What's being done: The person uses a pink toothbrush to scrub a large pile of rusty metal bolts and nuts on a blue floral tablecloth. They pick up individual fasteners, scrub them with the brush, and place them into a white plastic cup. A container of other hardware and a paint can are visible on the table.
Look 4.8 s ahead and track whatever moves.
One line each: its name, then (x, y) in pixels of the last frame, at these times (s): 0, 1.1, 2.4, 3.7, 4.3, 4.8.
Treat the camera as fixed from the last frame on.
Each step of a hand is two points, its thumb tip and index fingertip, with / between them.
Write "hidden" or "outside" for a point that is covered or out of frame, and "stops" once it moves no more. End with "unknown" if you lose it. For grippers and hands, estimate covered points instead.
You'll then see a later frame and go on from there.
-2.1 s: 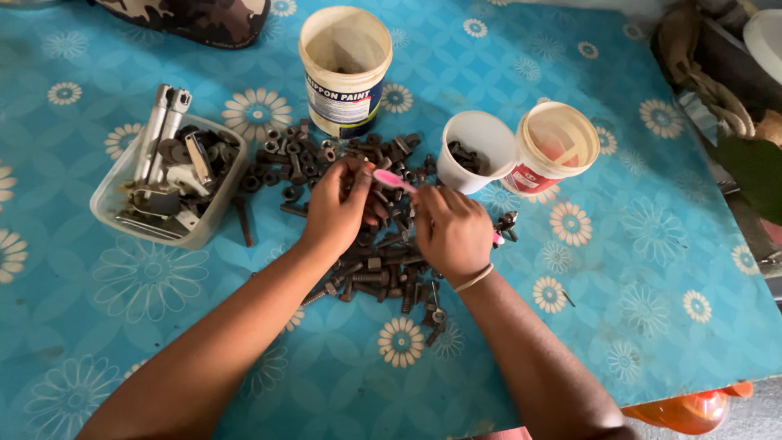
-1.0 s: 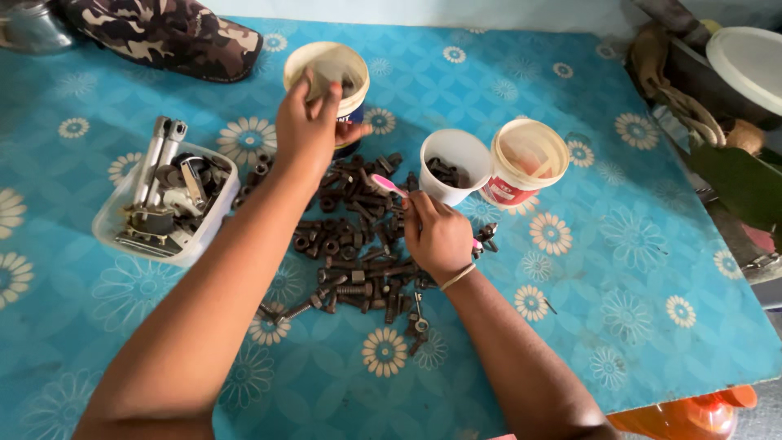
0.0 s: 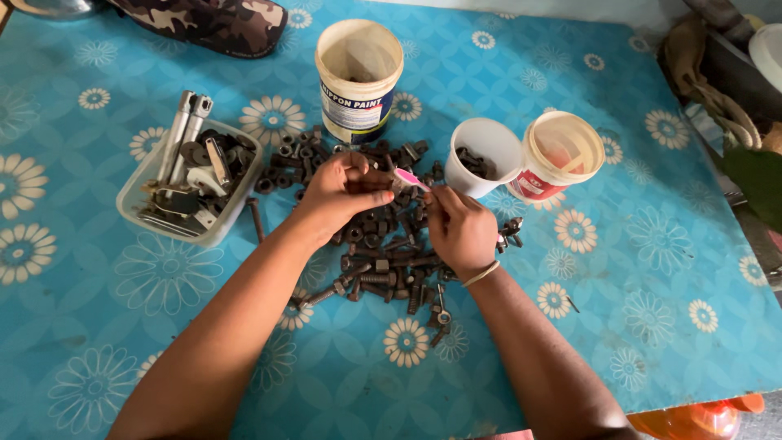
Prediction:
pink toothbrush: (426, 188) (429, 189) (432, 185) (477, 203) (426, 193) (436, 183)
left hand: (384, 195)/(368, 174) (376, 175)/(368, 168) (386, 170)/(391, 182) (331, 196)/(325, 181) (397, 192)/(407, 171) (394, 176)/(406, 169)
right hand: (430, 196)/(433, 193) (434, 196)/(436, 194) (437, 193)/(440, 189) (469, 191)/(472, 177) (433, 194)/(425, 175) (440, 186)/(433, 167)

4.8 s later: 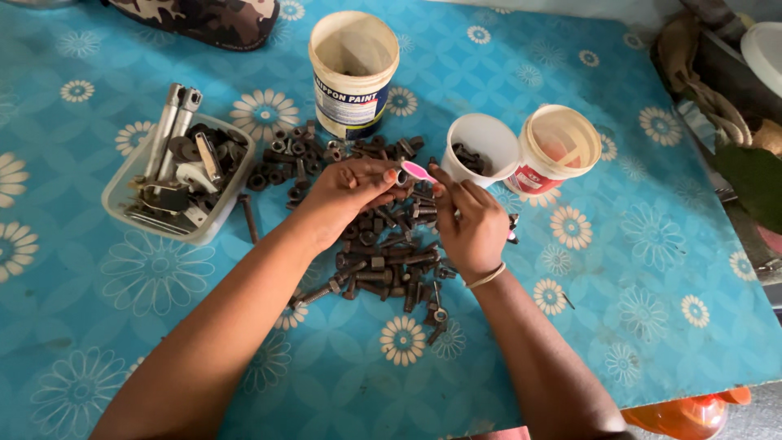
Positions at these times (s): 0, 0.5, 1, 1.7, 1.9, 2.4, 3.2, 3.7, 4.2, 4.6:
pink toothbrush: (435, 182) (434, 188) (432, 215) (585, 168) (587, 166) (457, 197) (453, 193) (436, 187) (443, 187) (434, 187)
rusty hex nut: (402, 177) (397, 176) (413, 195) (570, 152) hidden hidden hidden hidden hidden hidden
rusty hex nut: hidden hidden hidden hidden hidden hidden (404, 184) (393, 170) (397, 169) (397, 178)
left hand: (393, 175)/(405, 167) (391, 169)/(395, 173) (411, 195)/(410, 204) (365, 177)/(367, 175) (336, 202)/(344, 198) (311, 237)/(323, 218) (397, 196)/(406, 173) (398, 185)/(392, 169) (398, 176)/(400, 150) (390, 170)/(407, 180)
right hand: (440, 185)/(433, 166) (440, 190)/(435, 170) (420, 218)/(423, 190) (560, 149)/(573, 159) (566, 153)/(574, 156) (437, 194)/(455, 167) (449, 193)/(449, 195) (438, 192)/(441, 198) (444, 186)/(451, 190) (439, 193)/(446, 189)

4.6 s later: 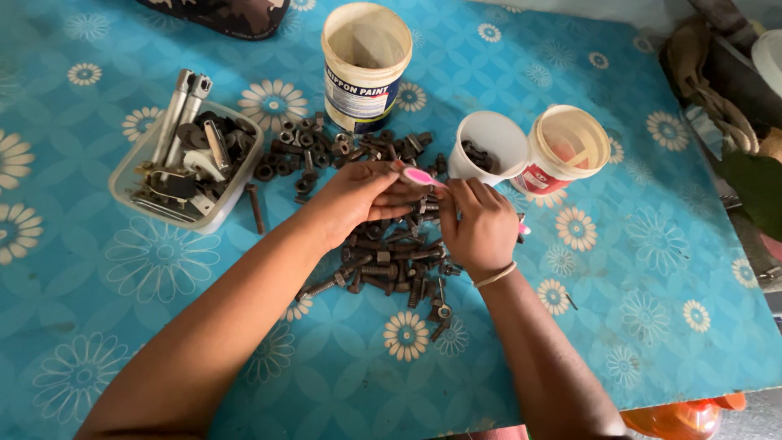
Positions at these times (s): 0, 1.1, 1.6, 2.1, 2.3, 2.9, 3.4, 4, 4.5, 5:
pink toothbrush: (440, 185) (575, 164) (463, 202) (440, 189) (448, 184) (451, 188) (484, 193) (602, 163) (471, 204) (450, 194)
rusty hex nut: hidden hidden hidden (403, 189) (410, 184) (414, 183) (459, 187) hidden hidden hidden
left hand: (396, 166)/(413, 177) (303, 180)/(296, 174) (333, 191)/(328, 174) (398, 202)/(406, 181) (399, 187)/(411, 175) (404, 180)/(417, 179) (406, 193)/(412, 197) (367, 232)/(343, 217) (360, 235)/(344, 215) (408, 194)/(413, 168)
right hand: (445, 190)/(452, 187) (573, 160)/(585, 144) (447, 198)/(466, 180) (449, 191)/(447, 191) (451, 186)/(452, 186) (455, 188)/(460, 186) (462, 193)/(465, 178) (561, 148)/(586, 142) (450, 198)/(465, 174) (457, 190)/(454, 198)

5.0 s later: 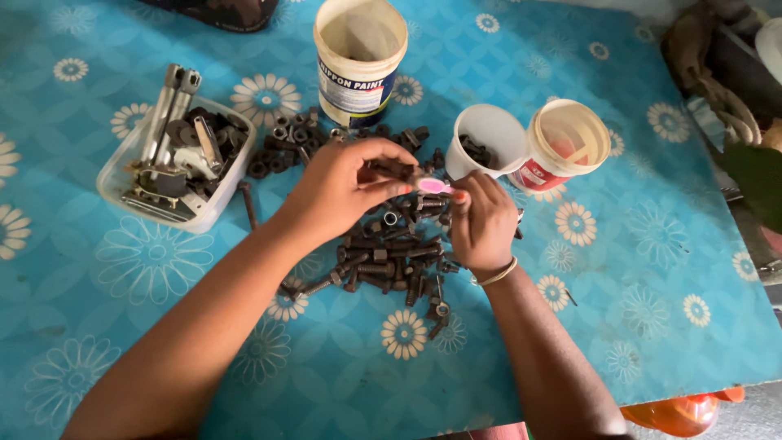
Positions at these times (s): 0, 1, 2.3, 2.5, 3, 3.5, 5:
pink toothbrush: (452, 191) (476, 194) (595, 148) (571, 147) (454, 178) (451, 181) (494, 185)
rusty hex nut: hidden hidden hidden (402, 208) (413, 172) (415, 177) (459, 178)
left hand: (410, 190)/(415, 163) (408, 170)/(422, 170) (378, 236)/(368, 218) (401, 221)/(394, 210) (409, 174)/(422, 172) (417, 185)/(425, 167) (413, 197)/(415, 118)
right hand: (459, 187)/(456, 194) (475, 187)/(476, 187) (566, 140)/(592, 128) (541, 147)/(569, 130) (459, 183)/(461, 187) (454, 182)/(460, 187) (461, 176)/(467, 167)

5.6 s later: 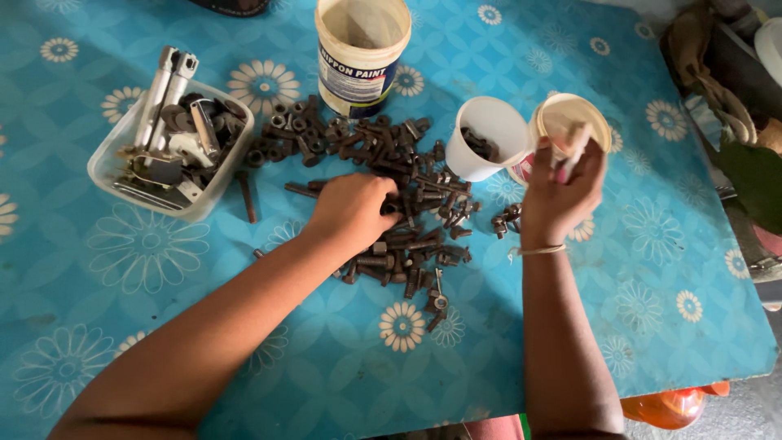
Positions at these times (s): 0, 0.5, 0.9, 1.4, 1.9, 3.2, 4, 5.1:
pink toothbrush: (572, 156) (452, 178) (444, 184) (462, 177) (468, 176) (492, 169) (459, 177) (440, 210)
rusty hex nut: (392, 205) (414, 183) (406, 175) (409, 170) (408, 172) hidden hidden hidden
rusty hex nut: hidden hidden hidden hidden hidden (407, 195) (408, 170) (417, 190)
left hand: (397, 217)/(391, 193) (413, 195)/(410, 159) (398, 168)/(410, 166) (393, 165)/(414, 169) (393, 167)/(411, 172) (402, 206)/(400, 191) (403, 168)/(419, 156) (408, 199)/(413, 192)
right hand: (545, 139)/(578, 129) (451, 179)/(460, 185) (441, 188)/(447, 189) (451, 176)/(466, 179) (434, 183)/(461, 168) (489, 167)/(486, 178) (450, 178)/(459, 171) (433, 205)/(423, 178)

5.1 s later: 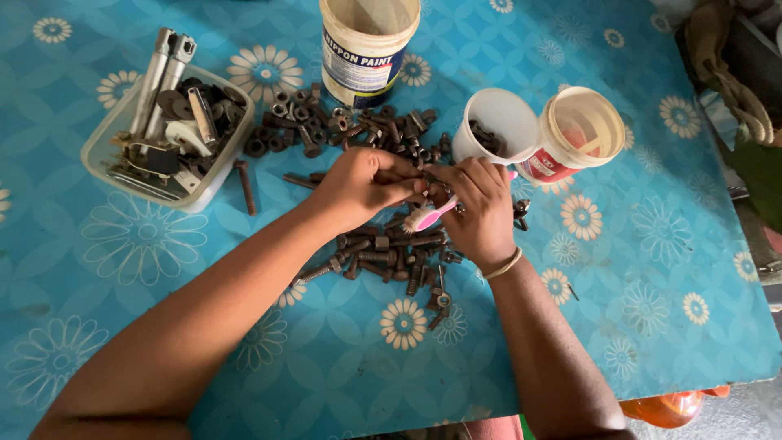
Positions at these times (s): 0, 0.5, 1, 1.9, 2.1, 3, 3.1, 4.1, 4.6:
pink toothbrush: (450, 204) (620, 157) (564, 167) (531, 176) (525, 174) (497, 192) (498, 196) (432, 213) (426, 205)
rusty hex nut: (426, 182) (607, 140) hidden hidden hidden hidden hidden hidden hidden
flat rusty metal piece: hidden hidden hidden (262, 108) (207, 106) stops
left hand: (417, 191)/(422, 185) (362, 218)/(342, 199) (336, 199)/(339, 201) (266, 120)/(252, 101) (273, 147)/(276, 147) (271, 162)/(267, 156) (266, 158)/(267, 157) (343, 192)/(361, 173) (347, 194)/(364, 194)
right hand: (442, 199)/(434, 170) (595, 130)/(600, 147) (557, 145)/(564, 144) (518, 157)/(521, 155) (511, 154)/(517, 155) (482, 168)/(492, 168) (479, 173)/(488, 172) (432, 223)/(429, 204) (424, 215)/(420, 203)

